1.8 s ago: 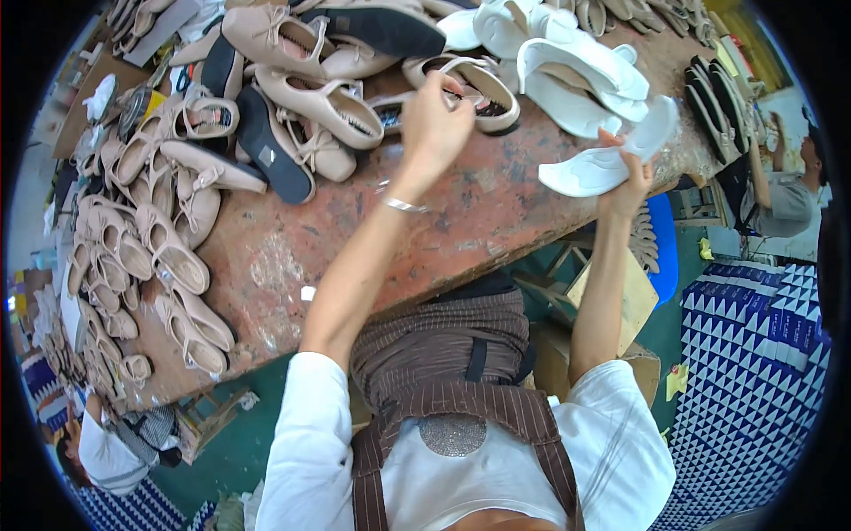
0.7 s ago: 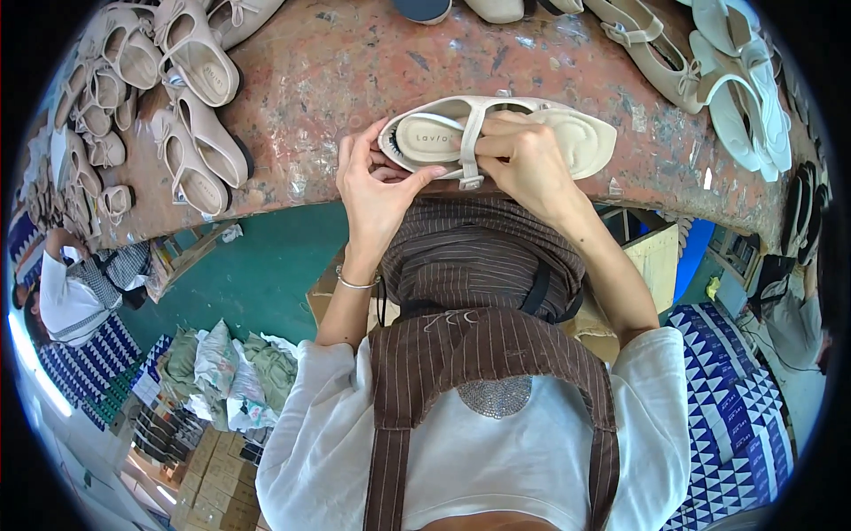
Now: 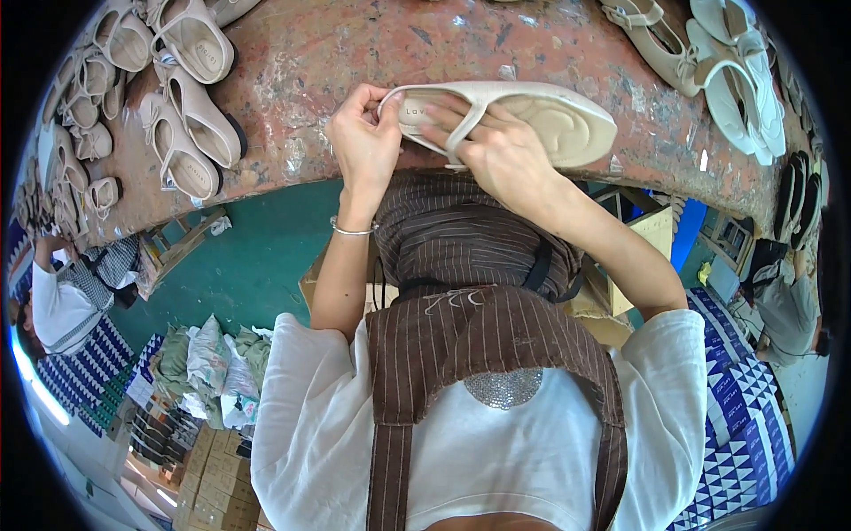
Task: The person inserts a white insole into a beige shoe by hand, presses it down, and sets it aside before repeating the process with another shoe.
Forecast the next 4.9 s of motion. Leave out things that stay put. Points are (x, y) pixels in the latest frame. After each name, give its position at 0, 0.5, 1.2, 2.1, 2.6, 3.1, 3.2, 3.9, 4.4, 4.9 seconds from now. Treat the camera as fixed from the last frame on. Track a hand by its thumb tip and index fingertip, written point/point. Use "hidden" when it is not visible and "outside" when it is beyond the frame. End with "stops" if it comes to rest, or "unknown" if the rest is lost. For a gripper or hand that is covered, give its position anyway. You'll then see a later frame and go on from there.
beige strap shoe with bow: (492, 122) (529, 95) (528, 88) (498, 69) hidden hidden hidden hidden hidden hidden
white and beige insole: (505, 126) (530, 93) (524, 80) (475, 103) hidden hidden hidden hidden hidden hidden
beige strap shoe with bow: outside outside outside outside outside outside (506, 66) (477, 107) (469, 104) (467, 104)
white and beige insole: hidden hidden hidden hidden (748, 80) (788, 163) (773, 157) (574, 126) (503, 110) (486, 108)
left hand: (393, 94)/(391, 99) (485, 172)/(467, 175) (518, 184)/(522, 148) (471, 175)/(467, 149) outside outside (437, 52)/(472, 18) (419, 119)/(367, 84) (429, 130)/(374, 87) (411, 109)/(379, 90)
right hand: (477, 151)/(442, 130) (561, 51)/(607, 15) (530, 101)/(533, 65) (524, 95)/(500, 65) (744, 83)/(758, 80) unknown

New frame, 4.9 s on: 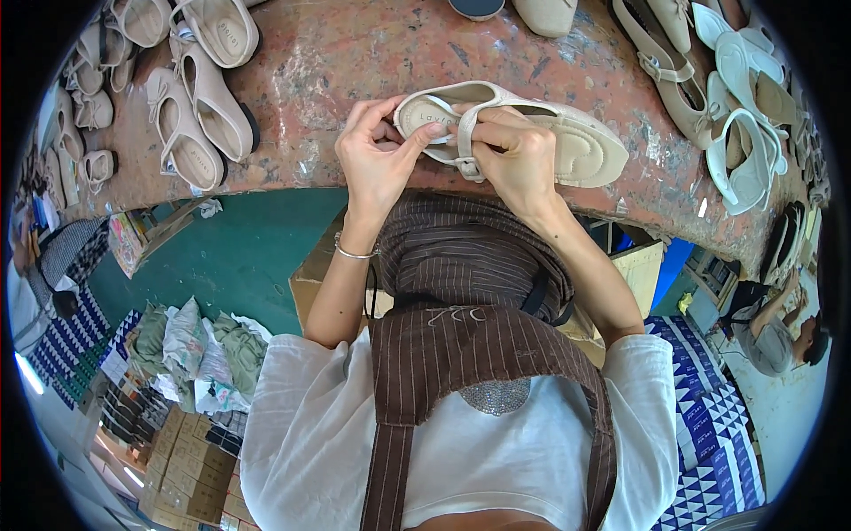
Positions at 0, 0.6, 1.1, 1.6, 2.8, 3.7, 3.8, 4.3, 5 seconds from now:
beige strap shoe with bow: (495, 130) (499, 134) (525, 109) (555, 113) (560, 113) outside hidden hidden hidden
white and beige insole: (512, 137) (515, 138) (532, 108) (529, 173) hidden hidden hidden hidden hidden
beige strap shoe with bow: hidden hidden hidden hidden hidden hidden hidden outside (534, 163)
white and beige insole: hidden hidden hidden hidden hidden hidden (747, 153) (713, 174) (660, 164)
left hand: (438, 126)/(406, 101) (409, 99)/(407, 98) (449, 157)/(438, 156) (531, 203)/(545, 160) (534, 204)/(547, 182) (186, 123)/(173, 114) unknown
right hand: (470, 134)/(456, 129) (460, 161)/(429, 134) (588, 92)/(586, 76) (526, 197)/(544, 154) (563, 121)/(574, 96) (739, 151)/(734, 142) (747, 122)/(730, 119) (730, 194)/(731, 160) (667, 167)/(674, 152)

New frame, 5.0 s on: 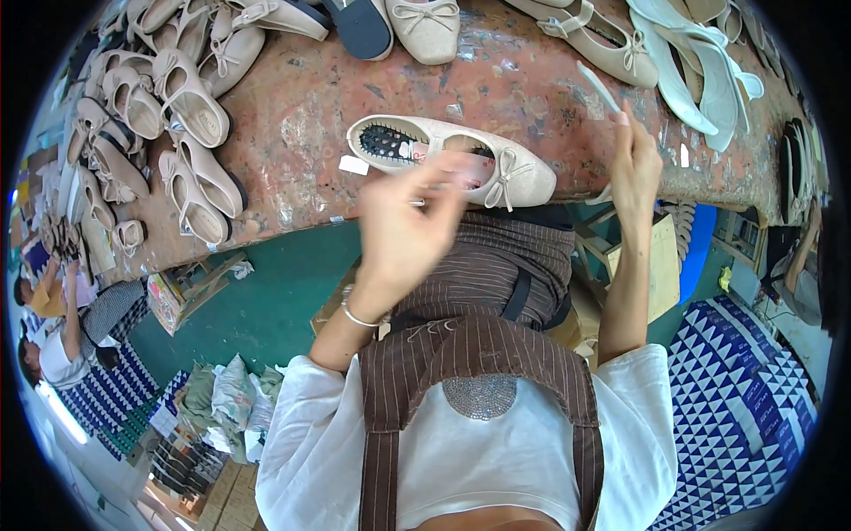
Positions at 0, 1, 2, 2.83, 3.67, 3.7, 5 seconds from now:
beige strap shoe with bow: (452, 161) (442, 162) (448, 133) (484, 114) (478, 110) (476, 109) hidden
white and beige insole: (614, 122) (461, 164) (460, 127) (473, 109) hidden hidden hidden
left hand: (453, 175)/(440, 134) (390, 181)/(358, 161) (382, 171)/(377, 180) (510, 211)/(512, 164) (484, 220)/(487, 182) (481, 221)/(483, 181) outside
right hand: (614, 121)/(623, 103) (431, 179)/(419, 170) (481, 149)/(467, 134) (492, 123)/(480, 87) (470, 135)/(472, 99) (466, 126)/(468, 100) (645, 91)/(665, 81)

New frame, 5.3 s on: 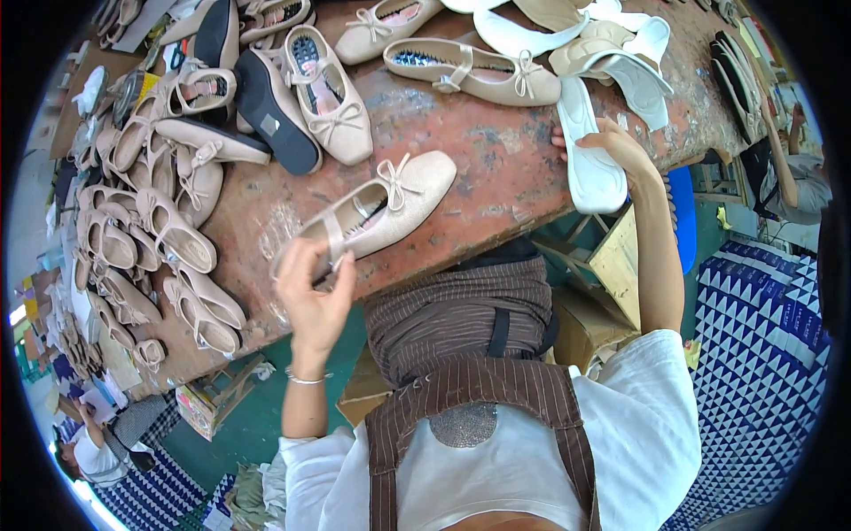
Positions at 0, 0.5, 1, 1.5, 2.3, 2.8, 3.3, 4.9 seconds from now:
beige strap shoe with bow: (366, 212) (353, 198) (351, 208) (351, 208) (363, 207) (368, 211) (374, 211) (431, 190)
white insole: (589, 146) (484, 100) (405, 71) stops
white and beige insole: (638, 88) (638, 88) (614, 104) (591, 133) (391, 177) (359, 210) (361, 212) hidden
left hand: (347, 252)/(332, 246) (355, 245)/(340, 240) outside outside (325, 256)/(298, 248) (321, 243)/(310, 248) (304, 242)/(307, 250) (460, 279)/(453, 247)
right hand: (577, 139)/(565, 128) (477, 32)/(477, 22) (601, 124)/(593, 93) (583, 93)/(583, 67) (393, 207)/(372, 204) (355, 233)/(344, 234) (354, 246)/(338, 247) (428, 206)/(421, 177)

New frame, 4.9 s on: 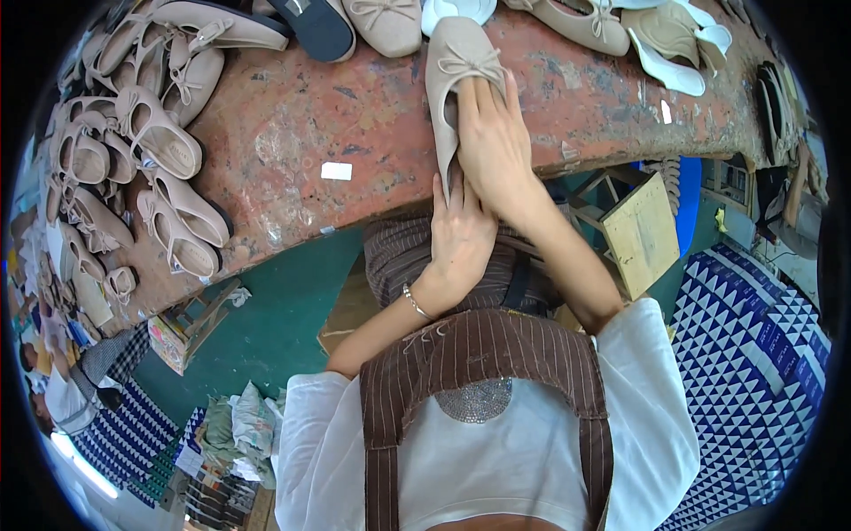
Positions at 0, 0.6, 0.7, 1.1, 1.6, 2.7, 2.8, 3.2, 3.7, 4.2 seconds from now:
beige strap shoe with bow: (465, 109) (437, 105) (422, 117) hidden hidden hidden hidden hidden hidden hidden
beige strap shoe with bow: (386, 23) (386, 23) (386, 23) (386, 23) (458, 81) (417, 139) (416, 140) (409, 140) (420, 148) (435, 108)
white and beige insole: (664, 29) (664, 29) (664, 29) (664, 29) (672, 62) (453, 128) (443, 133) (431, 137) (443, 143) (438, 104)
left hand: (486, 210)/(485, 173) (470, 203)/(465, 175) (397, 210)/(393, 192) (101, 139)/(76, 135) (494, 141)/(462, 80) (386, 183)/(322, 159) (388, 183)/(325, 161) (371, 169)/(331, 159) (339, 158)/(338, 159) (411, 192)/(395, 186)
right hand: (468, 122)/(465, 89) (452, 114)/(445, 111) (544, 89)/(530, 75) (676, 39)/(668, 39) (701, 69)/(690, 49) (461, 151)/(433, 139) (445, 155)/(418, 145) (417, 163)/(400, 159) (412, 178)/(379, 174) (458, 60)/(448, 41)

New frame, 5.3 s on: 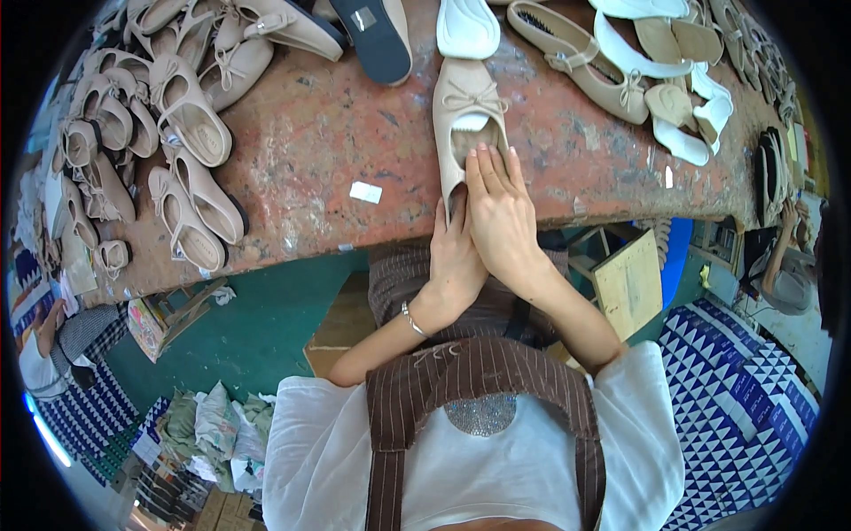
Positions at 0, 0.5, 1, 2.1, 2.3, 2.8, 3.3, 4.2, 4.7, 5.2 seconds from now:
beige strap shoe with bow: (468, 139) (467, 141) (69, 123) hidden hidden hidden hidden hidden hidden hidden
beige strap shoe with bow: outside outside outside (469, 167) (466, 176) (466, 176) (451, 174) (451, 178) (456, 157) (471, 134)
white and beige insole: (669, 105) (669, 105) (669, 105) (620, 161) (565, 170) (508, 202) (501, 167) (470, 181) (466, 145) (468, 187)
left hand: (490, 238)/(488, 201) (479, 239)/(480, 200) (78, 132)/(61, 134) (407, 220)/(404, 205) (447, 217)/(439, 201) (449, 202)/(459, 213) (400, 196)/(359, 167) (370, 173)/(369, 175) (388, 195)/(383, 199) (498, 229)/(495, 187)
right hand: (478, 175)/(477, 135) (454, 145)/(453, 143) (625, 113)/(622, 101) (639, 145)/(595, 135) (573, 173)/(551, 140) (490, 237)/(481, 177) (496, 188)/(479, 178) (430, 213)/(397, 196) (493, 169)/(467, 150) (485, 199)/(481, 171)

